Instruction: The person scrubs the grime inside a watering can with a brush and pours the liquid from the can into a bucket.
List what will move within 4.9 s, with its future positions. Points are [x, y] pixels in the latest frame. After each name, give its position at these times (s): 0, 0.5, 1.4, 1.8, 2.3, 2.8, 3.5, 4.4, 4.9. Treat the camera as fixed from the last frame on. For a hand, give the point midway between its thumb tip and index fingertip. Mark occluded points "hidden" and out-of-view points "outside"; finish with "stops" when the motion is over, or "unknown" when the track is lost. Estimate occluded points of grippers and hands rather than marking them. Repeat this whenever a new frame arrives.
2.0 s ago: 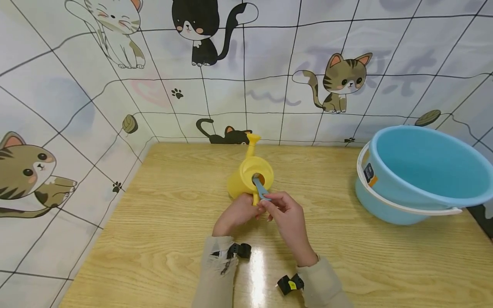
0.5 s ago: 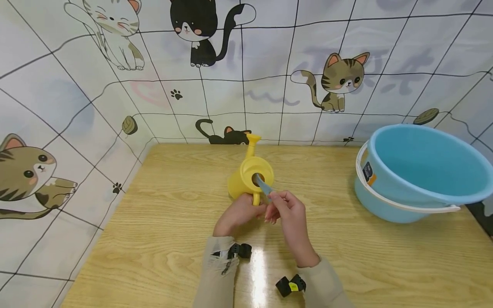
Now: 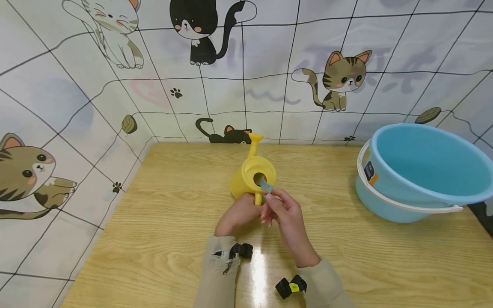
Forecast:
right hand: [270, 197] [267, 199] [269, 198] [272, 196] [273, 195] [278, 195] [275, 194] [283, 190] [292, 186]

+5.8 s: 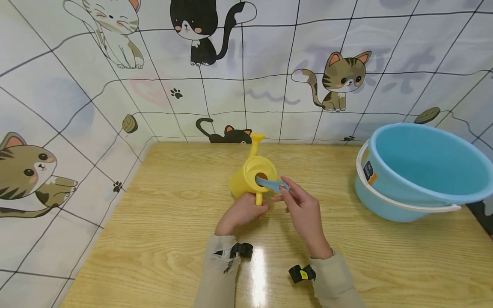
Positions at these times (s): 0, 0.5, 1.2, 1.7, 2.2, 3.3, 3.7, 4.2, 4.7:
right hand: [285, 184] [290, 185] [277, 193] [274, 197] [277, 195] [270, 198] [275, 194] [272, 195] [270, 197]

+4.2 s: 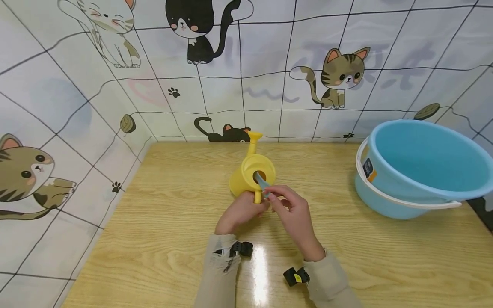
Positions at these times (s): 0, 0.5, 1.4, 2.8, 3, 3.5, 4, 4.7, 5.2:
right hand: [271, 194] [269, 196] [270, 200] [277, 192] [281, 190] [273, 192] [283, 184] [275, 186] [267, 192]

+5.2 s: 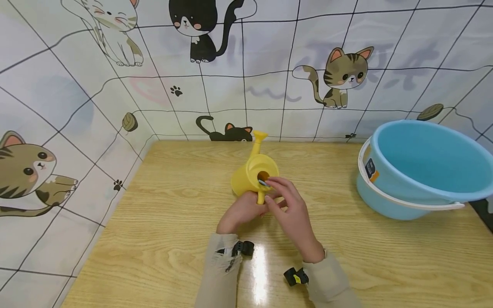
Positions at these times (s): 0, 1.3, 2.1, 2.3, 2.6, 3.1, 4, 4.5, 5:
blue scrub brush: [263, 183] [269, 184] [281, 182] [284, 182] [285, 182] [290, 181] [312, 169] [306, 181] [299, 187]
right hand: [269, 191] [280, 191] [299, 180] [305, 177] [308, 177] [318, 176] [325, 177] [316, 186] [304, 204]

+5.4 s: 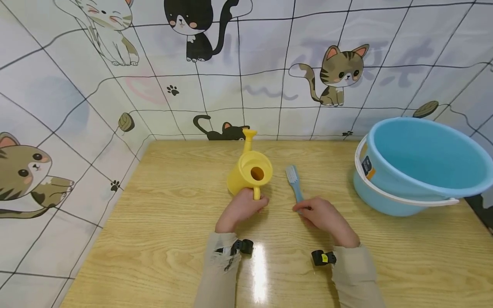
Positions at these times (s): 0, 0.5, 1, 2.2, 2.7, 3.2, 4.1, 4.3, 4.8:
yellow watering can: [248, 172] [250, 172] [250, 172] [249, 171] [246, 169] [246, 168] [248, 153] [257, 145] [316, 123]
blue scrub brush: [297, 187] [298, 190] [300, 190] [309, 200] stops
left hand: [266, 206] [266, 206] [267, 207] [268, 203] [261, 194] [257, 189] [268, 175] [284, 169] [341, 157]
right hand: [300, 209] [299, 212] [302, 213] [359, 166] unknown

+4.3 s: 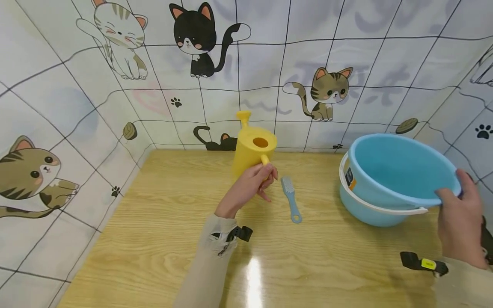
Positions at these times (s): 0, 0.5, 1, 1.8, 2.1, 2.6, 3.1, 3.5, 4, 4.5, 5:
yellow watering can: [253, 151] [306, 132] [338, 139] [348, 132] [356, 131] [361, 131] [365, 131] [370, 131] [369, 131] [375, 134] [376, 135]
left hand: [278, 173] [329, 163] [358, 171] [364, 160] [367, 159] [367, 160] [371, 159] [374, 161] [372, 161] [375, 164] [374, 166]

